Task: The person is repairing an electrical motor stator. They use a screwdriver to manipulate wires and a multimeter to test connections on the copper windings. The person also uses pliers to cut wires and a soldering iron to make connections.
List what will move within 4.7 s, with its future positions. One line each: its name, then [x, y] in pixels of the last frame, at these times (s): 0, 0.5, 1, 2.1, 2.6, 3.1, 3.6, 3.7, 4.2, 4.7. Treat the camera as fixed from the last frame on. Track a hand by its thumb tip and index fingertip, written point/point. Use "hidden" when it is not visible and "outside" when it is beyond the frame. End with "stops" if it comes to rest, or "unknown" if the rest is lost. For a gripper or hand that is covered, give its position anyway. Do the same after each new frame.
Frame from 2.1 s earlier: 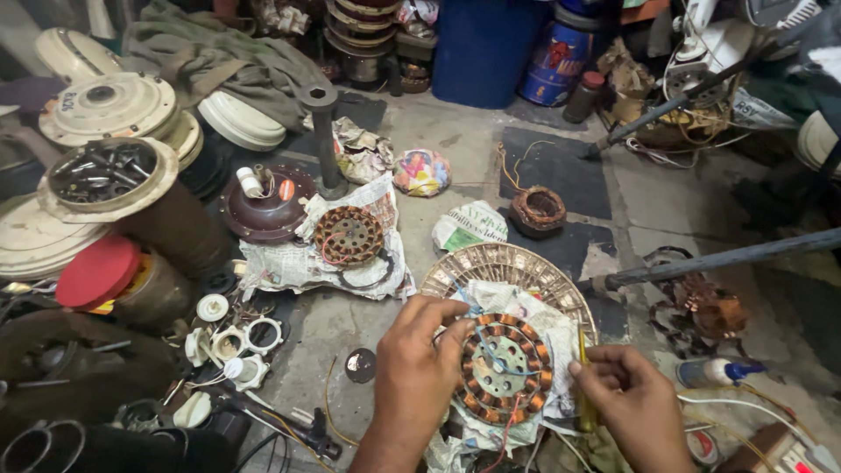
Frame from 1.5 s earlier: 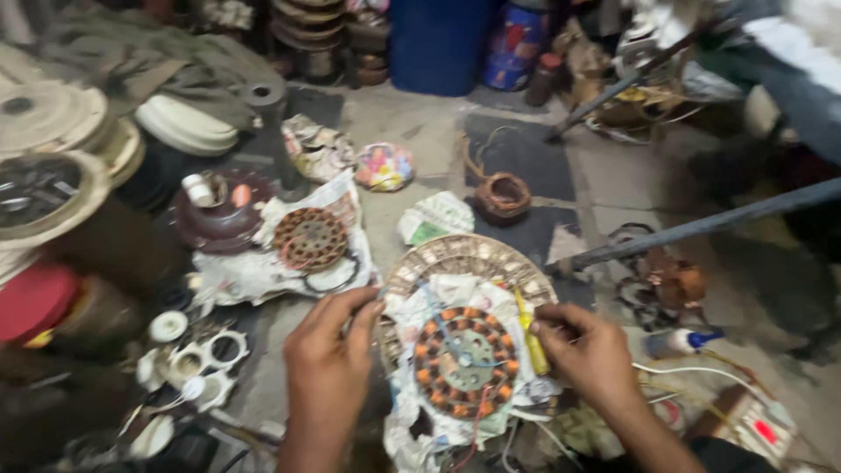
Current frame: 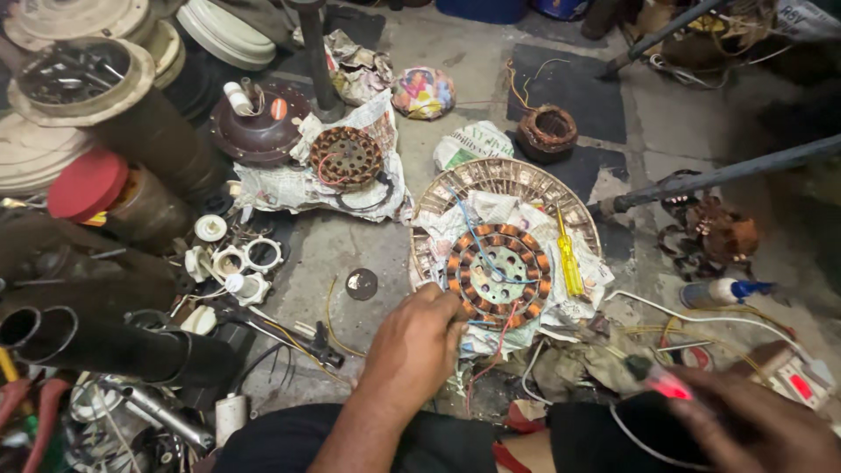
soldering iron with red glowing handle: [653, 377] [618, 388] [615, 386] [612, 396] [607, 397] [610, 395] [601, 396] [600, 394] [593, 394] [590, 390]
thin blue lead wire: [476, 322] [472, 325] [471, 324] [471, 327] [471, 325] [465, 328] [455, 331] [455, 331] [488, 343] [489, 338]
left hand: [459, 327]/[458, 319] [456, 328]/[452, 321] [454, 328]/[451, 324] [452, 328]/[448, 324] [452, 327]/[449, 322] [461, 333]/[455, 304] [411, 275]/[424, 267] [411, 275]/[425, 271] [447, 304]/[459, 291] [463, 325]/[468, 294]
right hand: [681, 402]/[680, 366] [653, 423]/[651, 385] [653, 423]/[646, 387] [653, 437]/[648, 393] [669, 458]/[636, 403] [677, 437]/[652, 403] [657, 431]/[636, 399] stops

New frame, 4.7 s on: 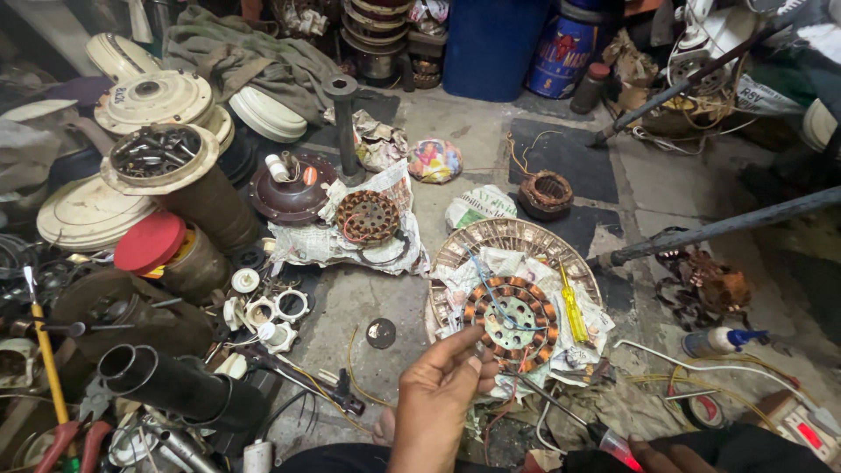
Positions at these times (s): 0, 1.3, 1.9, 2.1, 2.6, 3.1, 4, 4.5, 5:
left hand: [478, 358]/[481, 331] [469, 359]/[471, 349] [473, 351]/[467, 347] [470, 348]/[465, 344] [447, 341]/[448, 336] [461, 348]/[457, 326] [477, 352]/[485, 349] [484, 366]/[481, 358] [484, 364]/[483, 353]
right hand: [664, 469]/[641, 437] [657, 463]/[635, 435] [657, 464]/[638, 436] [659, 464]/[640, 436] [660, 463]/[643, 435] [649, 470]/[629, 436] outside/[647, 445] outside/[646, 442] outside/[642, 441]

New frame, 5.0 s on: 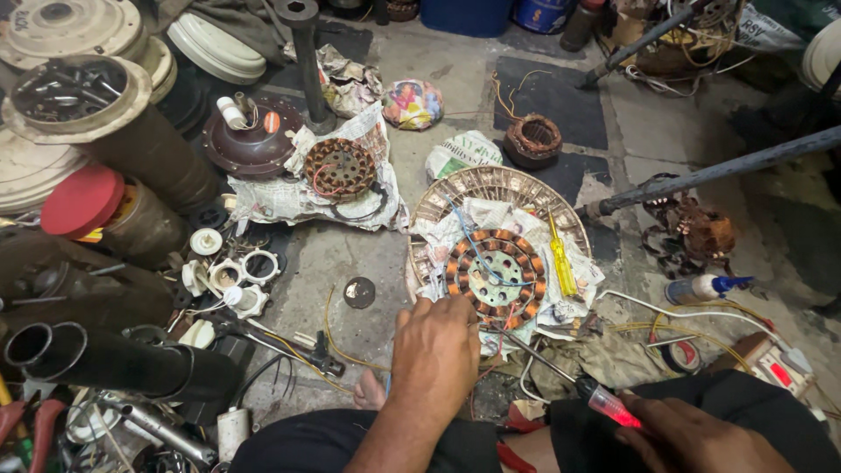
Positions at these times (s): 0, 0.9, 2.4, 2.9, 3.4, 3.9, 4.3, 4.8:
soldering iron with red glowing handle: [593, 392] [601, 390] [598, 389] [611, 386] [604, 387] stops
thin blue lead wire: [488, 331] [386, 375] [388, 368] [387, 369] [385, 370] [374, 360] stops
right hand: [631, 440]/[630, 396] [640, 434]/[635, 390] [640, 433]/[635, 384] [655, 425]/[652, 391] [647, 420]/[645, 386] stops

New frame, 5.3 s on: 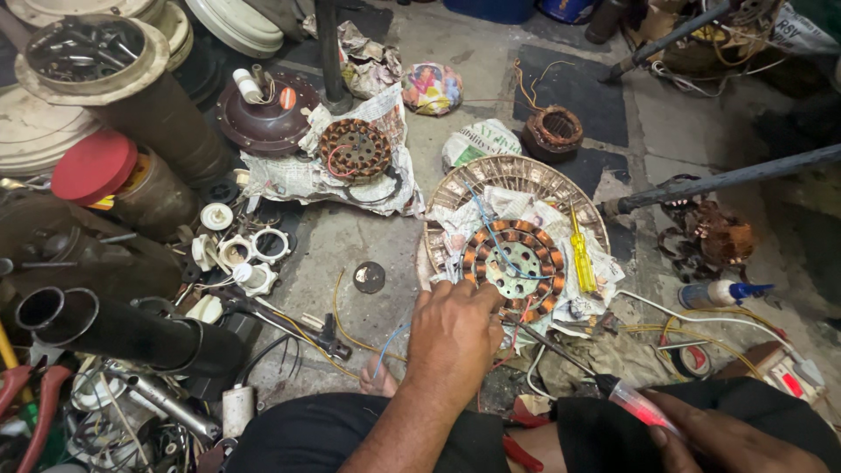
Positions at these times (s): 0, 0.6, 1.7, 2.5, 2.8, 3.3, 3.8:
right hand: [661, 423]/[661, 389] [657, 444]/[646, 387] [655, 439]/[652, 391] [655, 434]/[654, 389] [654, 436]/[652, 391] [668, 439]/[663, 395] [680, 446]/[664, 400]

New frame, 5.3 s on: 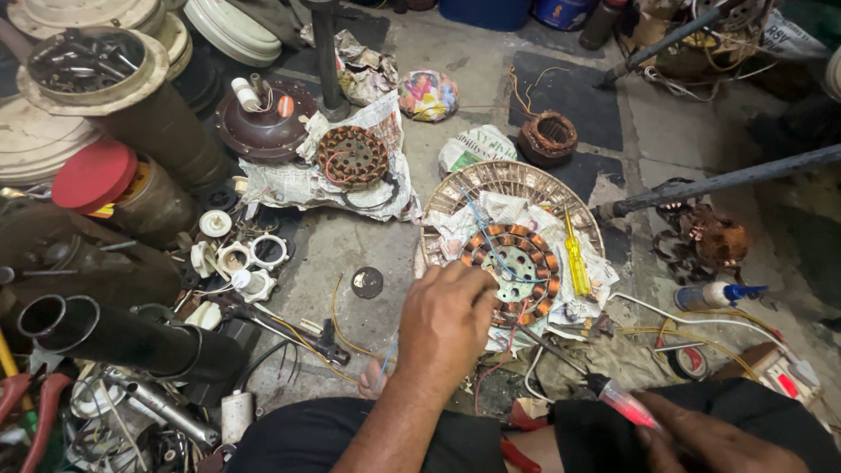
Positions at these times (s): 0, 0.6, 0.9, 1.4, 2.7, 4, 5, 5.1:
soldering iron with red glowing handle: [608, 390] [698, 386] [697, 389] [694, 385] [648, 401] [635, 388] [617, 383] [616, 384]
thin blue lead wire: [386, 363] [473, 316] [483, 319] [482, 316] [494, 310] [418, 321] hidden hidden
left hand: [490, 295]/[488, 290] [437, 292]/[445, 282] [462, 321]/[451, 321] [465, 318]/[456, 314] [450, 271]/[467, 245] [523, 277]/[521, 271] [503, 294]/[498, 286] [502, 293]/[497, 285]
right hand: [650, 428]/[655, 394] [730, 429]/[728, 407] [730, 435]/[727, 409] [725, 433]/[722, 405] [671, 437]/[681, 415] [665, 420]/[666, 398] [658, 418]/[655, 389] [656, 421]/[655, 390]

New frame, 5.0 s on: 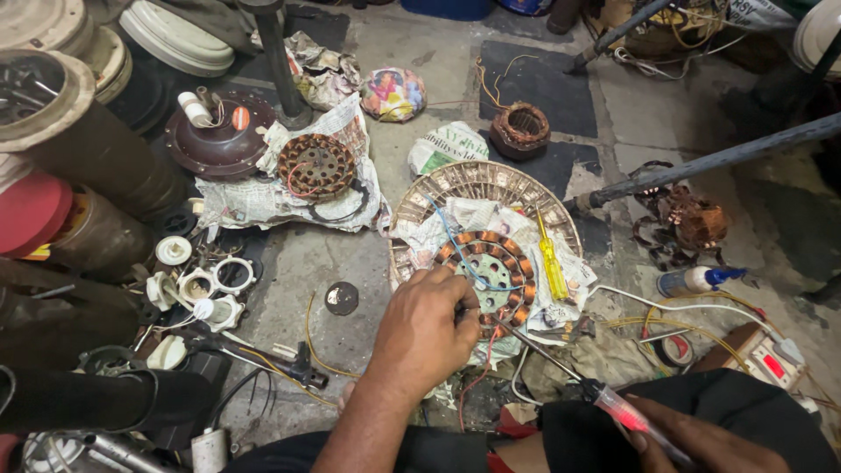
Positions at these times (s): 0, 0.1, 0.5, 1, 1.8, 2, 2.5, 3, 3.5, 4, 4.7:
soldering iron with red glowing handle: [601, 394] [600, 394] [599, 393] [603, 388] [603, 390] [601, 389] [605, 389] [608, 388] [610, 390] [641, 383] [654, 382]
left hand: [472, 316]/[466, 307] [472, 315]/[466, 306] [468, 318]/[465, 309] [467, 317]/[463, 307] [466, 320]/[463, 312] [465, 320]/[462, 312] [469, 320]/[465, 312] [466, 320]/[463, 315] [465, 301]/[460, 298] [457, 288]/[472, 283] [452, 310]/[469, 303]
right hand: [645, 428]/[640, 398] [643, 431]/[640, 398] [642, 424]/[638, 394] [649, 424]/[651, 393] [648, 427]/[648, 390] [647, 427]/[650, 392] [648, 424]/[650, 393] [654, 425]/[653, 393] [658, 427]/[650, 392] [678, 421]/[674, 384] [683, 417]/[690, 387]

